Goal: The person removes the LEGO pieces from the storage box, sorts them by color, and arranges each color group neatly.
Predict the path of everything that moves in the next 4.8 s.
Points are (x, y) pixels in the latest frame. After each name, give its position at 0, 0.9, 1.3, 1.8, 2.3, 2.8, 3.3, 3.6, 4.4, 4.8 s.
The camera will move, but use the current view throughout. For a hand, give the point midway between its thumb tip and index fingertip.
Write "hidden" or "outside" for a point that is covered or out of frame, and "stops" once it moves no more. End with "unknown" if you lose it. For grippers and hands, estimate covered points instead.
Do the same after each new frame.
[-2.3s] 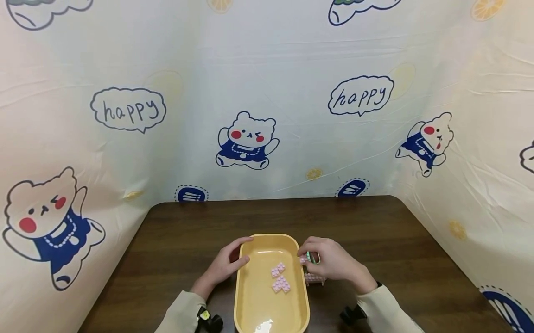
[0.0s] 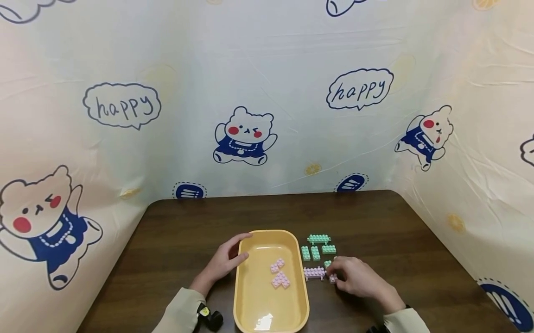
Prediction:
right hand: (324, 279) (323, 281) (321, 271) (291, 249) (272, 250) (262, 264) (263, 268) stops

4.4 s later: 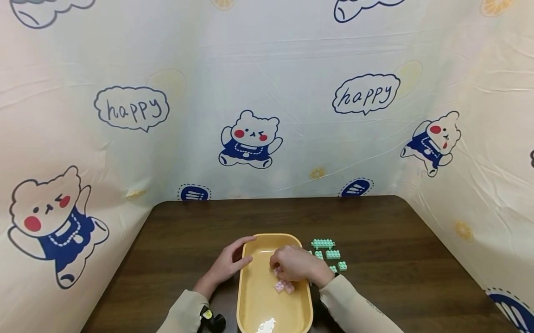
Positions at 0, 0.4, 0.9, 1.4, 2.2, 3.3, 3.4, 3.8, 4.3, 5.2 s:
small square pink brick: (276, 272) (274, 271) (274, 266) (280, 261) (302, 266) (322, 279) (323, 280) (323, 291) stops
right hand: (268, 273) (264, 273) (264, 267) (270, 263) (291, 268) (313, 282) (314, 283) (313, 292) (313, 297) (313, 297)

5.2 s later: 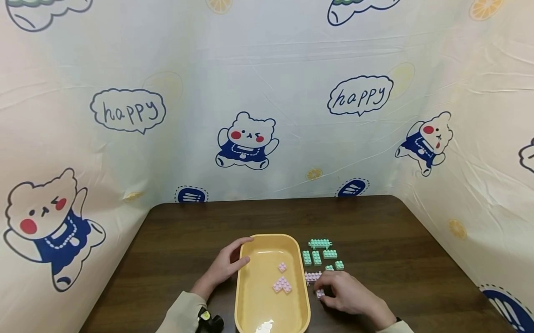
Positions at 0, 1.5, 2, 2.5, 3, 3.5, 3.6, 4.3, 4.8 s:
small square pink brick: (277, 287) (277, 287) (277, 287) (277, 287) (274, 285) (272, 285) (272, 284) (279, 270) (290, 269)
right hand: (310, 297) (276, 258) (265, 275) (265, 286) (267, 287) (263, 286) (262, 285) (269, 274) (281, 273)

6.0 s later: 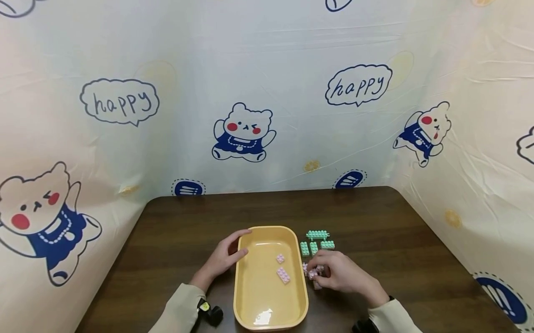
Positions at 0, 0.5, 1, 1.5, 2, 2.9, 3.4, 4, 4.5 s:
small square pink brick: (312, 274) (309, 283) stops
right hand: (302, 277) (298, 287) (297, 288) (298, 287) (293, 256) (267, 251) (266, 253) (270, 256) (272, 258)

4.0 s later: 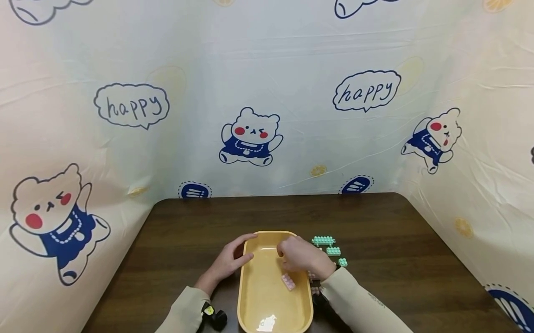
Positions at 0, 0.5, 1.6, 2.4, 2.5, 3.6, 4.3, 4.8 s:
small square pink brick: (284, 264) (283, 264) (281, 261) (287, 248) (290, 246) (328, 257) (341, 268) (344, 275)
right hand: (275, 261) (277, 263) (270, 262) (278, 251) (281, 248) (319, 258) (331, 269) (334, 276)

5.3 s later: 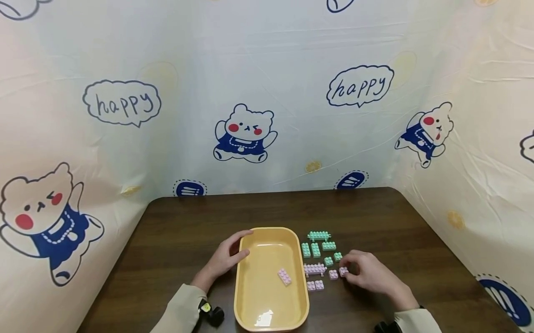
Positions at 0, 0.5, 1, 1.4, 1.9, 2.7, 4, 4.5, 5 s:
right hand: (335, 273) (335, 274) (335, 274) (336, 272) (308, 256) (267, 272) (274, 273) (272, 274) (267, 271)

